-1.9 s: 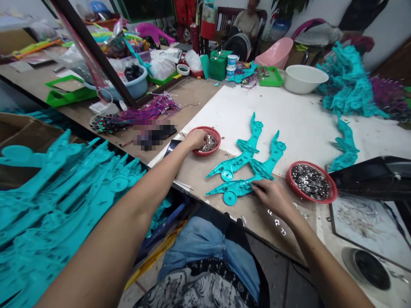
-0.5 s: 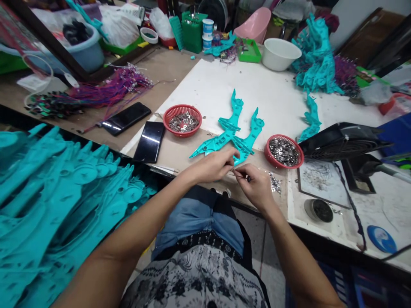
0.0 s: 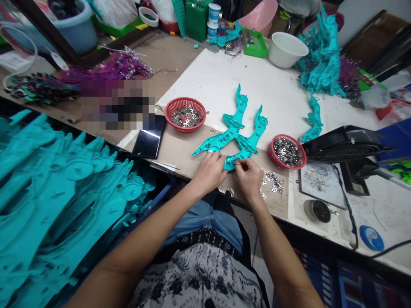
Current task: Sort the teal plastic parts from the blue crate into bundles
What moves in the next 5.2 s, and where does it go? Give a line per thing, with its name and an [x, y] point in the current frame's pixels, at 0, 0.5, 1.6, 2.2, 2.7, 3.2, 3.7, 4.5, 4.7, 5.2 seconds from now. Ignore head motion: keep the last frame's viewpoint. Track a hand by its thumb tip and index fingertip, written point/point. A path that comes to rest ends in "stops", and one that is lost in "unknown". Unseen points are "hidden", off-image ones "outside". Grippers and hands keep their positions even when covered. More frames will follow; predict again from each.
teal plastic bow-shaped part: [247, 148] [245, 147] [250, 143] [252, 144] [251, 147] [255, 149] [247, 152] stops
left hand: [225, 170]/[227, 161] [225, 170]/[227, 158] [229, 159]/[226, 156] [232, 156]/[226, 153] [232, 157]/[227, 155] [240, 163]/[237, 155] [250, 167]/[248, 171] [220, 145]/[218, 134] [219, 145]/[218, 134] [185, 115]/[189, 116]
right hand: [237, 162]/[236, 164] [235, 162]/[234, 166] [242, 156]/[238, 162] [250, 157]/[242, 155] [251, 165]/[241, 161] [256, 182]/[255, 182] [251, 166]/[248, 164] [232, 130]/[231, 134] [231, 131]/[230, 134] [229, 133]/[226, 136]

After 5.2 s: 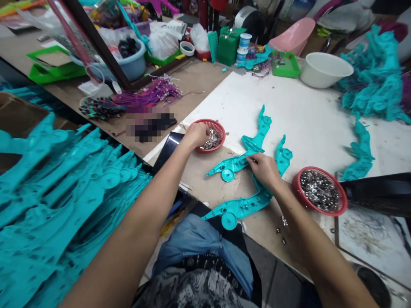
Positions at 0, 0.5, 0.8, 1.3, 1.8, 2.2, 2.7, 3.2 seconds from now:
left hand: [205, 136]/[209, 137] [211, 132]/[210, 136] [235, 146]/[232, 152] [238, 170]/[236, 156] [235, 171]/[236, 159] [235, 170]/[236, 159] [225, 167]/[226, 154] [228, 161]/[227, 156]
right hand: [248, 158]/[245, 160] [250, 155]/[247, 155] [244, 153]/[239, 151] [254, 159]/[254, 161] [245, 161]/[243, 162] [245, 162]/[242, 163] [250, 161]/[245, 161] [241, 159]/[236, 161]

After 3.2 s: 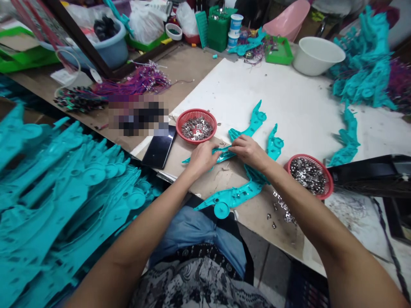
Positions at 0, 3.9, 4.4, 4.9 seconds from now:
teal plastic bow-shaped part: [349, 139] hidden [249, 173] [247, 175]
left hand: [219, 152]/[219, 147] [246, 130]/[241, 131] [233, 182]/[231, 162] [227, 199]/[234, 185]

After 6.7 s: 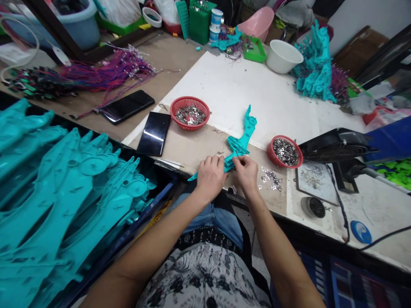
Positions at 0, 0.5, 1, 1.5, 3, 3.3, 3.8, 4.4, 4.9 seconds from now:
teal plastic bow-shaped part: [238, 148] [239, 147] [247, 146] [249, 147] [249, 147] [249, 147] [244, 147] [242, 147] [239, 146]
left hand: [227, 173]/[223, 157] [227, 172]/[224, 157] [199, 122]/[200, 121] [190, 113]/[191, 110] [252, 157]/[243, 158] [243, 165]/[237, 165] [230, 172]/[227, 158] [223, 173]/[222, 159] [217, 171]/[218, 157]
right hand: [234, 156]/[233, 161] [233, 165]/[230, 162] [248, 158]/[243, 154] [255, 161]/[250, 159] [248, 159]/[244, 159] [241, 165]/[239, 165] [243, 162]/[241, 165] [234, 160]/[234, 163] [242, 160]/[240, 154]

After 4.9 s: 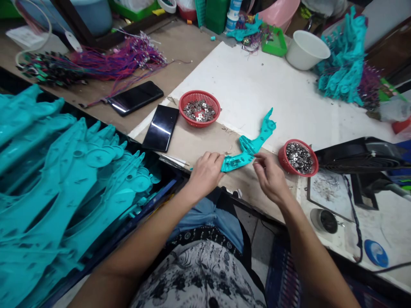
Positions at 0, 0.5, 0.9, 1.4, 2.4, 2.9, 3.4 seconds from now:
left hand: [223, 173]/[226, 158] [228, 159]/[227, 154] [227, 160]/[228, 155] [227, 161]/[228, 155] [242, 174]/[232, 159] outside [153, 266]/[152, 241]
right hand: [252, 164]/[250, 157] [247, 158]/[240, 162] [243, 159]/[239, 161] [241, 158]/[239, 161] [263, 172]/[262, 160] unknown

